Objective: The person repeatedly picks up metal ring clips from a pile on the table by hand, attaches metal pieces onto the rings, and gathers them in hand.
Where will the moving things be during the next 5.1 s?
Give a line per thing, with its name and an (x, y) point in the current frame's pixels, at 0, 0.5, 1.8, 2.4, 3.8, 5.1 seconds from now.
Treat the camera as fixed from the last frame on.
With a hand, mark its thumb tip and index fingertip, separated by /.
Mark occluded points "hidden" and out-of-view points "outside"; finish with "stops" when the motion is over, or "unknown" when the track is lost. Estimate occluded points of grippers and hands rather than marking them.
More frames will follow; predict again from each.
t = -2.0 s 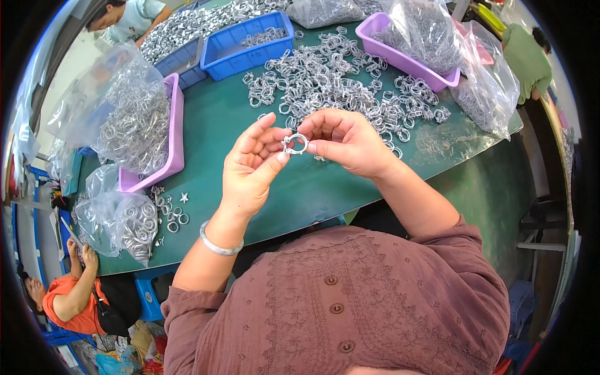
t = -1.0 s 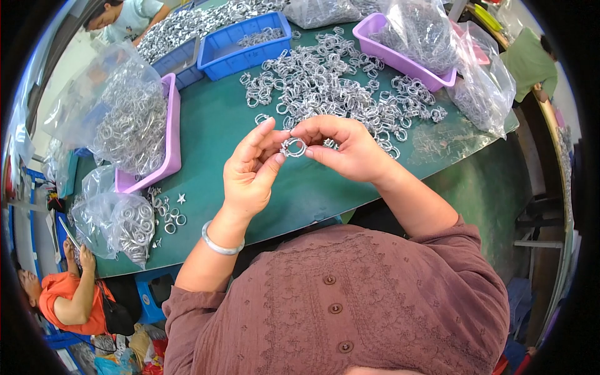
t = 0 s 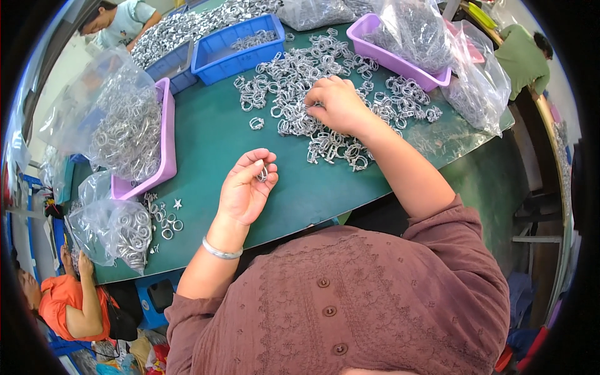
silver ring clip: (262, 172) (273, 148) (283, 155) (284, 157) (357, 137) hidden
silver ring clip: hidden (308, 113) (306, 155) (309, 156) hidden hidden
left hand: (259, 160)/(266, 150) (267, 147)/(272, 130) (278, 165)/(256, 119) (278, 165)/(261, 123) (338, 147)/(341, 102) (336, 149)/(344, 122)
right hand: (314, 109)/(314, 103) (318, 112)/(313, 113) (312, 164)/(291, 144) (319, 164)/(300, 149) (374, 136)/(371, 134) (505, 80)/(502, 79)

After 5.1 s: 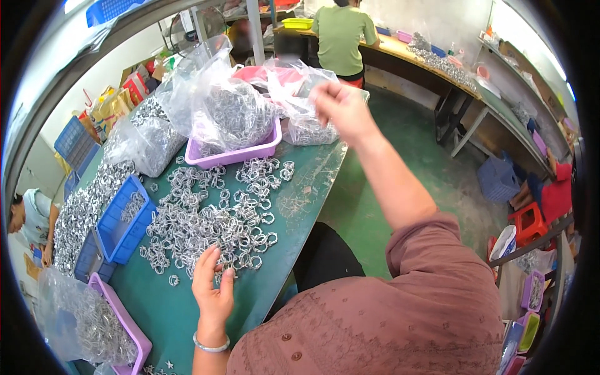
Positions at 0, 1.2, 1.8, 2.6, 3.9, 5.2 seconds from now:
silver ring clip: hidden (282, 179) (249, 243) hidden (187, 293) (188, 291)
left hand: (229, 270)/(218, 250) (232, 269)/(230, 258) (232, 266)/(230, 254) (208, 263)/(202, 248) (176, 299)/(185, 287) (183, 299)/(175, 283)
right hand: (312, 96)/(310, 96) (281, 185)/(271, 172) (257, 251)/(238, 238) (241, 267)/(224, 264) (193, 295)/(182, 284) (196, 294)/(185, 283)

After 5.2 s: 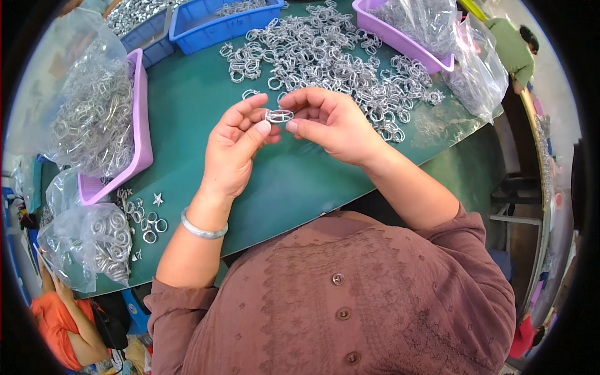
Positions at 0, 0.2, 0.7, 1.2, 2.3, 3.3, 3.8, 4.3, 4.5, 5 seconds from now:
silver ring clip: (278, 116) (280, 117) (284, 120) (280, 125) (256, 142) (259, 148) stops
silver ring clip: hidden hidden hidden hidden (320, 58) (276, 123) stops
left hand: (265, 122)/(265, 97) (271, 128)/(262, 92) (274, 132)/(262, 92) (282, 140)/(280, 108) (254, 122)/(269, 118) (255, 117)/(275, 127) stops
right hand: (291, 125)/(281, 105) (295, 123)/(285, 105) (297, 126)/(287, 108) (292, 129)/(282, 107) (327, 60)/(321, 51) (291, 123)/(278, 111) (293, 117)/(279, 111) (288, 128)/(277, 114) stops

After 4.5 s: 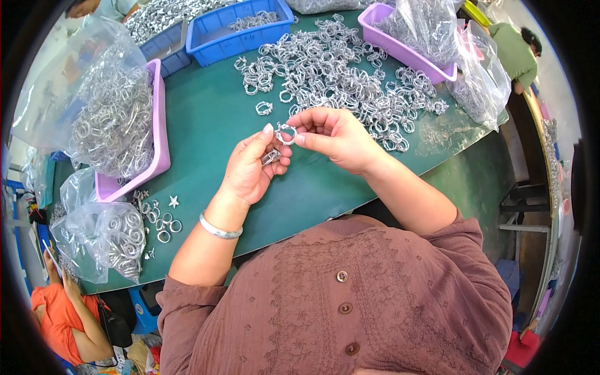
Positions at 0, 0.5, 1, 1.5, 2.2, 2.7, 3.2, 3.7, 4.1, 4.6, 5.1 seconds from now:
silver ring clip: (271, 157) (273, 157) (273, 154) (275, 151) (261, 146) (272, 158) (279, 155) (284, 161) (297, 159) stops
silver ring clip: (286, 134) (288, 135) (289, 132) (287, 131) (261, 132) (273, 153) (279, 150) (285, 158) (298, 156) stops
left hand: (265, 126)/(285, 138) (267, 127)/(288, 138) (270, 128)/(284, 137) (273, 132)/(287, 122) (243, 129)/(265, 117) (270, 131)/(278, 132) (282, 127)/(293, 121) (294, 136)/(300, 133) (306, 135)/(312, 132) stops
right hand: (297, 136)/(289, 125) (298, 141)/(290, 127) (304, 142)/(294, 121) (302, 139)/(296, 112) (320, 111)/(316, 95) (317, 72)/(315, 65) (326, 69)/(321, 68) (340, 74)/(330, 64) (346, 70)/(337, 66) (350, 64)/(341, 58) (345, 68)/(339, 62)

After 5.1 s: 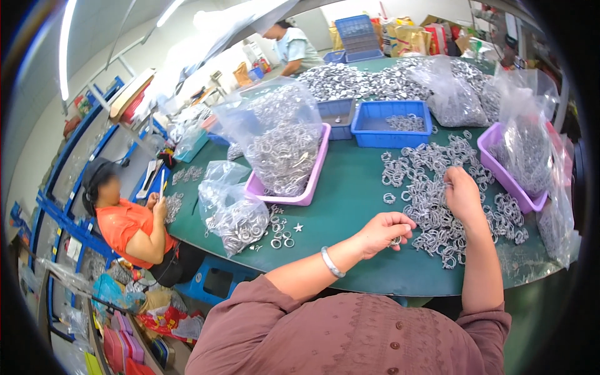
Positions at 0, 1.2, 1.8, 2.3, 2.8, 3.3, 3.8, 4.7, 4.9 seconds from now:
silver ring clip: (395, 241) hidden (393, 208) (390, 217) (386, 226) (380, 220) (377, 224) (383, 235) (385, 235)
silver ring clip: (397, 239) hidden hidden hidden hidden (382, 218) (379, 222) (386, 233) (387, 233)
silver ring clip: hidden (435, 184) (413, 192) (406, 204) (504, 177) (554, 182) hidden hidden hidden
silver ring clip: hidden hidden hidden hidden hidden hidden (435, 196) (401, 215) (402, 218)
left hand: (409, 227)/(414, 227) (422, 205)/(422, 201) (403, 194)/(408, 181) (395, 203)/(402, 196) (397, 211)/(402, 205) (389, 204)/(395, 201) (386, 206)/(392, 204) (392, 215)/(402, 218) (395, 217)/(404, 214)
right hand: (454, 185)/(451, 179) (435, 186)/(436, 182) (426, 192)/(418, 191) (411, 212)/(409, 202) (504, 185)/(508, 178) (552, 182)/(558, 176) (439, 198)/(438, 190) (409, 214)/(407, 214) (409, 222)/(407, 218)

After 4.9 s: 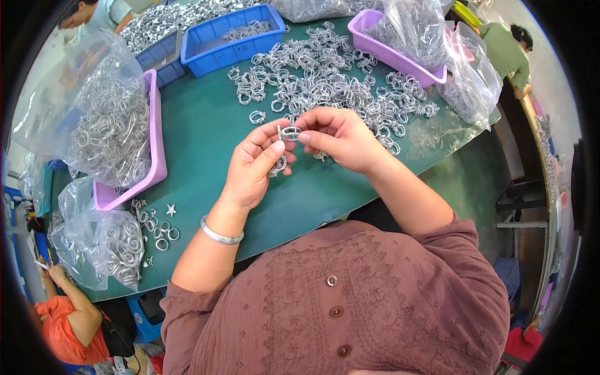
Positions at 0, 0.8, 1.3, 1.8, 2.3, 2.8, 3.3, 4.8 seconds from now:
silver ring clip: (277, 166) (277, 170) (278, 169) (278, 169) (278, 169) (281, 167) (282, 166) (234, 147)
silver ring clip: (279, 162) (279, 166) (279, 166) (280, 165) (280, 165) (283, 165) hidden (234, 141)
silver ring clip: (290, 134) (293, 141) (290, 140) (292, 141) (295, 140) (295, 140) (294, 138) (225, 133)
right hand: (302, 136)/(296, 133) (306, 146)/(298, 130) (304, 145)/(296, 134) (309, 144)/(298, 137) (309, 142)/(300, 137) (311, 147)/(303, 129) (312, 144)/(304, 118) (288, 106)/(282, 99)

